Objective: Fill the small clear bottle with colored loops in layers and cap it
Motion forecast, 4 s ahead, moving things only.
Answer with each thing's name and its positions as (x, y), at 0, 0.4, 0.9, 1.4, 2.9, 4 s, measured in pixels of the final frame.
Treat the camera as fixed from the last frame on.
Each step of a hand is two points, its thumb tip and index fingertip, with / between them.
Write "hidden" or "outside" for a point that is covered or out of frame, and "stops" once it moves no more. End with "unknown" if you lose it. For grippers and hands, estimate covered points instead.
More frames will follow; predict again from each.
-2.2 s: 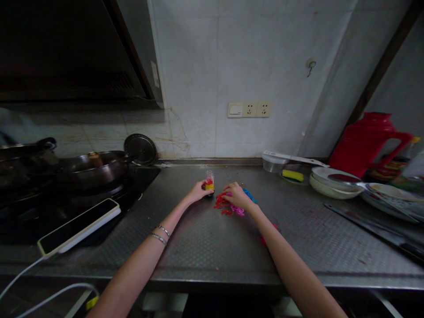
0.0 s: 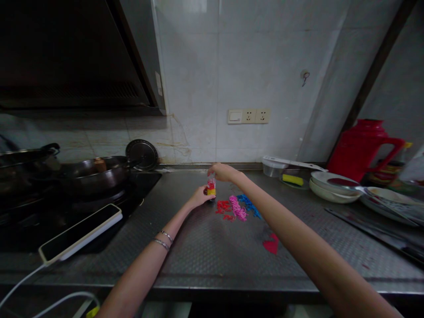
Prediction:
bunch of red loops: hidden hidden (227, 203) (225, 202) (220, 179) (212, 175)
right hand: (218, 175)/(208, 176) (230, 187)/(221, 184) (227, 208)/(223, 200) (228, 205)/(220, 199) (225, 183)/(220, 177) (215, 177)/(209, 175)

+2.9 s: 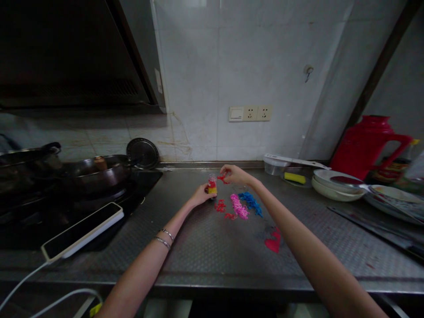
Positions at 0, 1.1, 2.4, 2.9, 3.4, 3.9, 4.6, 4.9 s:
bunch of red loops: (221, 178) (213, 173) hidden hidden hidden hidden hidden hidden
bunch of red loops: (229, 216) (229, 216) (229, 211) (227, 205) (225, 205) stops
right hand: (226, 181)/(221, 175) (216, 176)/(210, 173) (234, 213)/(228, 210) (232, 205)/(226, 202) (230, 204)/(224, 204) (230, 207)/(224, 205) (224, 213)/(222, 202) (225, 213)/(220, 205)

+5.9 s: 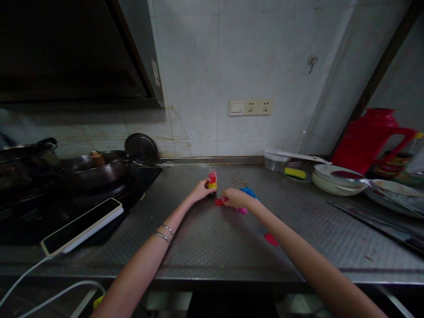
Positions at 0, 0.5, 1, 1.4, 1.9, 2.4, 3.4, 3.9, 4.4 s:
bunch of red loops: (223, 201) (222, 181) (215, 168) (212, 171) hidden hidden hidden hidden hidden
bunch of red loops: hidden (219, 200) (219, 200) (219, 200) (219, 200) (219, 200) (220, 197) (219, 196) (220, 191)
right hand: (226, 202)/(225, 205) (225, 182)/(223, 183) (219, 169)/(217, 169) (215, 169)/(212, 171) (221, 165)/(214, 164) (229, 197)/(223, 193) (220, 202)/(216, 196) (221, 199)/(217, 197) (224, 194)/(218, 193)

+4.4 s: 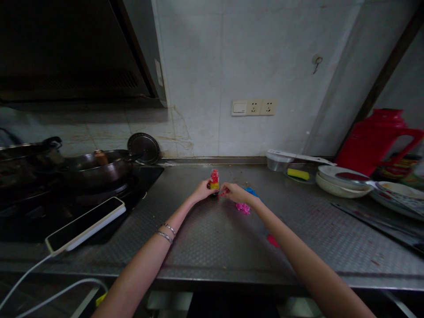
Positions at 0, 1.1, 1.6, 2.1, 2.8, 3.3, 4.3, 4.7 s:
bunch of red loops: (222, 192) (216, 168) hidden hidden hidden hidden hidden hidden
right hand: (226, 195)/(220, 193) (214, 169)/(213, 167) (209, 167)/(217, 172) (204, 169)/(212, 174) (223, 194)/(224, 195) (220, 198)/(220, 199) (218, 175)/(218, 169) (214, 186)/(215, 181)

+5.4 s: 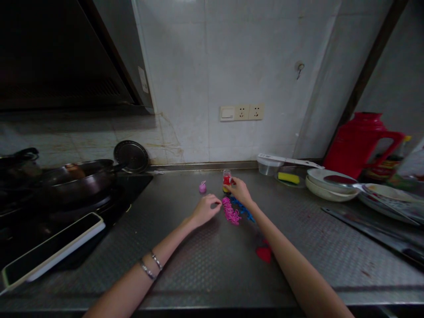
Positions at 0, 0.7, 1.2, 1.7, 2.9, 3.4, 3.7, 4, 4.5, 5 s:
bunch of pink loops: hidden (233, 216) (235, 216) (231, 214) (228, 208) (228, 175) (229, 171) (230, 172) (229, 173) hidden
left hand: (220, 204)/(223, 207) (241, 223)/(240, 216) (237, 214)/(235, 219) (236, 226)/(235, 212) (229, 211)/(229, 214) (228, 175)/(229, 176) (231, 168)/(232, 169) (232, 170)/(232, 170) (230, 169)/(231, 171) (221, 184)/(221, 174)

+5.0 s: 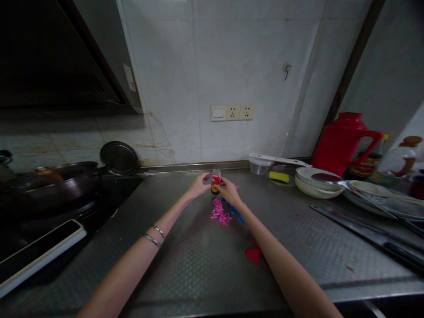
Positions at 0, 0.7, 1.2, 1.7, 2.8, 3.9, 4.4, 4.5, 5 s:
small clear bottle: (216, 182) (201, 191) stops
single pink loop: (238, 187) (238, 187) (238, 187) (237, 188) (197, 177) (200, 178) hidden hidden hidden
left hand: (211, 185)/(212, 174) (206, 199)/(206, 192) (206, 201)/(204, 195) stops
right hand: (215, 186)/(214, 180) (201, 196)/(200, 190) (240, 183)/(235, 181) (240, 188)/(237, 189) (202, 177)/(201, 179) (208, 179)/(201, 178) (226, 228)/(222, 217) (226, 228)/(223, 217) (221, 221)/(222, 219)

